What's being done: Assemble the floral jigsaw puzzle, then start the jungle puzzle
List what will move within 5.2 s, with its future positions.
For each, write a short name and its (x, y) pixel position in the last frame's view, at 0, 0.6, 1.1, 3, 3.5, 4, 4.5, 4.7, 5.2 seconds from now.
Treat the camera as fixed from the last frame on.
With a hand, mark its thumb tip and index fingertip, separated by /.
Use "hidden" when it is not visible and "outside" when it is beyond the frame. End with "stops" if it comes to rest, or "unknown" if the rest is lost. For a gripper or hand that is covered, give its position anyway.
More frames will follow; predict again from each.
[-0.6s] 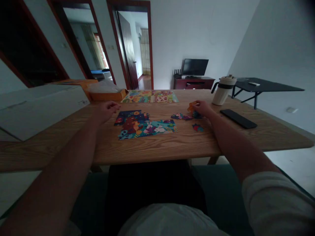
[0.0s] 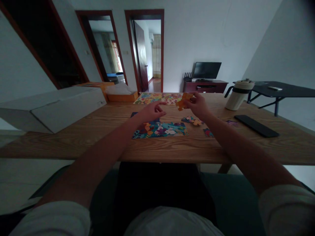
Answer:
teal leaf-patterned puzzle piece: (184, 101) (183, 107) (177, 107) (127, 135) stops
orange and teal puzzle piece: (196, 122) (196, 122) (196, 122) (196, 122) (198, 119) (196, 113) hidden hidden hidden
left hand: (164, 113)/(166, 106) (167, 117)/(170, 115) (173, 107)/(174, 102) (135, 130)/(133, 130) (137, 114)/(137, 114) (132, 112)/(132, 113) (134, 112)/(135, 112) (136, 111)/(137, 111) (137, 115)/(136, 116)
right hand: (181, 101)/(186, 96) (182, 109)/(177, 107) (180, 112)/(174, 108) (192, 122)/(191, 118) (198, 117)/(195, 114) (198, 108)/(195, 107) (192, 112)/(191, 112) (193, 117)/(193, 114) (193, 122)/(192, 119)

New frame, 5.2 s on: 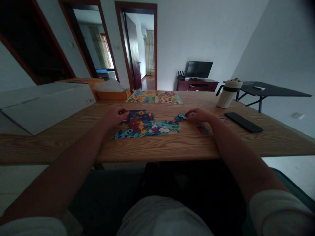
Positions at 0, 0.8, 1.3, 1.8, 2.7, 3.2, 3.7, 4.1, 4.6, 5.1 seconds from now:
red and teal puzzle piece: (203, 130) (203, 130) (203, 130) (203, 130) (192, 144) (164, 153) (160, 151) (125, 115) (121, 122) (122, 123)
left hand: (129, 114)/(129, 115) (133, 115)/(132, 116) (132, 116)/(132, 116) (132, 116)/(131, 116) (134, 114)/(134, 114) (141, 119)/(142, 118) (159, 160)/(166, 154) (132, 117)/(133, 112) (126, 128)/(125, 123) (129, 122)/(126, 119)
right hand: (187, 120)/(186, 117) (179, 116)/(178, 110) (205, 110)/(206, 101) (212, 119)/(213, 117) (195, 152)/(194, 146) (174, 162)/(171, 160) (167, 156)/(166, 157) (165, 117)/(161, 114) (172, 119)/(170, 119) (174, 116)/(173, 115)

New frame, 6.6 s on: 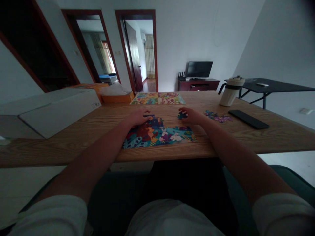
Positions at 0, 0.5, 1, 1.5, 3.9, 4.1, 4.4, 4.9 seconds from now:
dark blue patterned puzzle piece: (182, 115) (164, 109) (160, 108) (159, 115) (158, 120) stops
left hand: (151, 116)/(150, 112) (163, 111)/(162, 108) (158, 109)/(156, 108) (152, 114)/(156, 113) (154, 121)/(158, 120) (153, 121)/(159, 119) (152, 121)/(158, 120) (152, 124)/(159, 120)
right hand: (182, 120)/(178, 112) (168, 115)/(158, 105) (164, 110)/(161, 109) (164, 114)/(162, 112) (164, 118)/(159, 117) (163, 119)/(158, 119) (161, 120)/(158, 119) (159, 122)/(157, 117)

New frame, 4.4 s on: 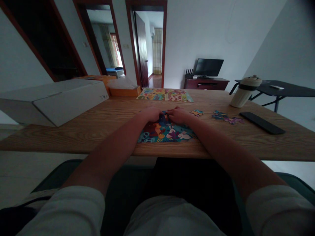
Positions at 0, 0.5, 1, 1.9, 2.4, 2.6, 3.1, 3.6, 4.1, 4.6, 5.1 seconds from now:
orange and teal puzzle piece: (197, 113) (197, 113) (197, 113) (199, 112) (199, 111) (199, 112) (201, 112) (174, 113) (169, 110) (168, 110) (170, 106)
navy and pink puzzle piece: hidden hidden hidden hidden hidden hidden (199, 105) (180, 110) (186, 112) (188, 115) (193, 114)
left hand: (159, 117)/(164, 116) (158, 120)/(165, 116) (162, 113)/(164, 110) (166, 116)/(165, 115) (165, 116)/(165, 115) (165, 116)/(165, 115) (166, 117)/(165, 115) (176, 115)/(178, 110) (166, 110)/(168, 108) (162, 110)/(168, 110) (162, 107)/(169, 107)
right hand: (167, 117)/(164, 115) (165, 119)/(164, 113) (204, 84)/(196, 85) (191, 117)/(191, 116) (201, 115)/(199, 115) (201, 115)/(198, 113) (203, 104)/(200, 105) (181, 111)/(182, 111) (185, 110)/(186, 109) (185, 115)/(183, 110) (190, 111)/(188, 109)

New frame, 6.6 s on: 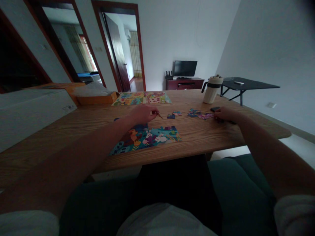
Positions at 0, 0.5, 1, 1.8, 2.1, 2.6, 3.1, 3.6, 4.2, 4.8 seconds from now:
small purple puzzle piece: (211, 115) (214, 118) (218, 121) stops
pink flower puzzle piece: hidden hidden (202, 114) (195, 110) (172, 117) (171, 122) (190, 111) (200, 120) stops
dark teal puzzle piece: (193, 111) (193, 111) (193, 111) (193, 111) (193, 111) (193, 111) (193, 111) (193, 111) (195, 110) (158, 111)
left hand: (156, 115)/(159, 115) (151, 117)/(155, 113) (145, 122)/(145, 121) (145, 123)/(146, 123) (145, 124)/(146, 123) (145, 124)/(146, 123) (147, 126)/(146, 124) (146, 126)/(146, 123) (146, 127)/(146, 123) (144, 123)/(143, 118)
right hand: (215, 116)/(215, 120) (199, 121)/(202, 120) (207, 116)/(208, 114) (199, 110)/(198, 111) (176, 118)/(175, 119) (175, 121)/(171, 120) (190, 108)/(186, 110) (198, 112)/(200, 112) (195, 113)/(194, 108) (158, 111)/(157, 109)

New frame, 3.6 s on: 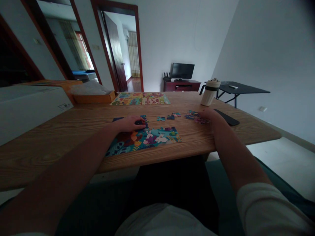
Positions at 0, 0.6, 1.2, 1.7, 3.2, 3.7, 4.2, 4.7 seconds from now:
dark teal puzzle piece: (192, 113) (194, 111) (158, 112) (146, 119) (149, 117) stops
left hand: (146, 127)/(145, 124) (145, 127)/(145, 123) (143, 123)/(142, 118) (147, 122)/(147, 117) (149, 123)/(149, 118) (148, 123)/(149, 120) (145, 119)/(145, 121) (141, 117)/(141, 116)
right hand: (196, 114)/(198, 114) (194, 115)/(193, 109) (158, 112)/(156, 109) (151, 116)/(149, 115) (173, 115)/(174, 115) unknown

